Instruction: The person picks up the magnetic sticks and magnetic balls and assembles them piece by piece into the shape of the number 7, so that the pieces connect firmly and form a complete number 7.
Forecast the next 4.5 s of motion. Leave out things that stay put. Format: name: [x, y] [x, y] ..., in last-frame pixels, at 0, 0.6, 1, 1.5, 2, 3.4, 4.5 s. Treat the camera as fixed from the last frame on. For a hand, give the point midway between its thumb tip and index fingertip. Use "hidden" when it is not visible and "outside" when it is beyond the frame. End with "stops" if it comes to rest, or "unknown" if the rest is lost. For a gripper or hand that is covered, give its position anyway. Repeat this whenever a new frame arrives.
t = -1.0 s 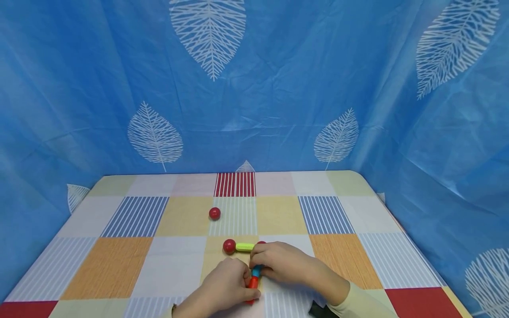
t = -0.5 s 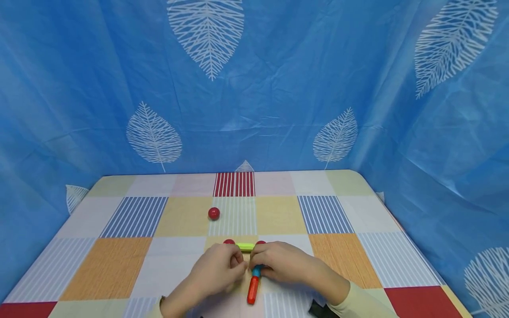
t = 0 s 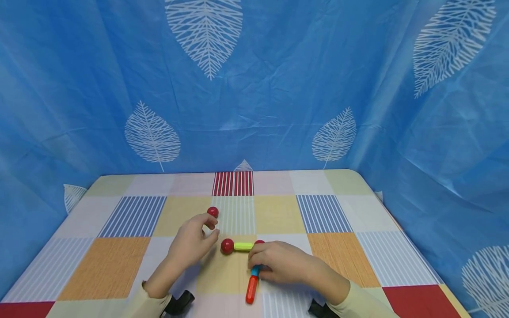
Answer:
red magnetic ball: [212, 213] [212, 213] [213, 214] [212, 215] [212, 221] [216, 260] [237, 290]
magnetic stick and ball assembly: [254, 270] [253, 280] [253, 280] [253, 281] [253, 281] [252, 278] [252, 268]
left hand: [218, 229] [210, 213] [213, 214] [212, 217] [213, 222] [218, 265] [237, 297]
right hand: [255, 276] [253, 285] [253, 287] [251, 288] [252, 288] [250, 285] [252, 273]

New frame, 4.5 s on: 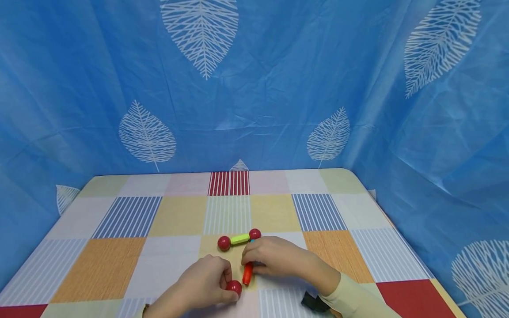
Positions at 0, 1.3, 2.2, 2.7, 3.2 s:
magnetic stick and ball assembly: [249, 266] [243, 265] [245, 261] [248, 257] [249, 255]
left hand: [234, 295] [233, 290] [242, 293] [244, 292] [224, 250]
right hand: [248, 271] [245, 268] [246, 261] [256, 249] [259, 232]

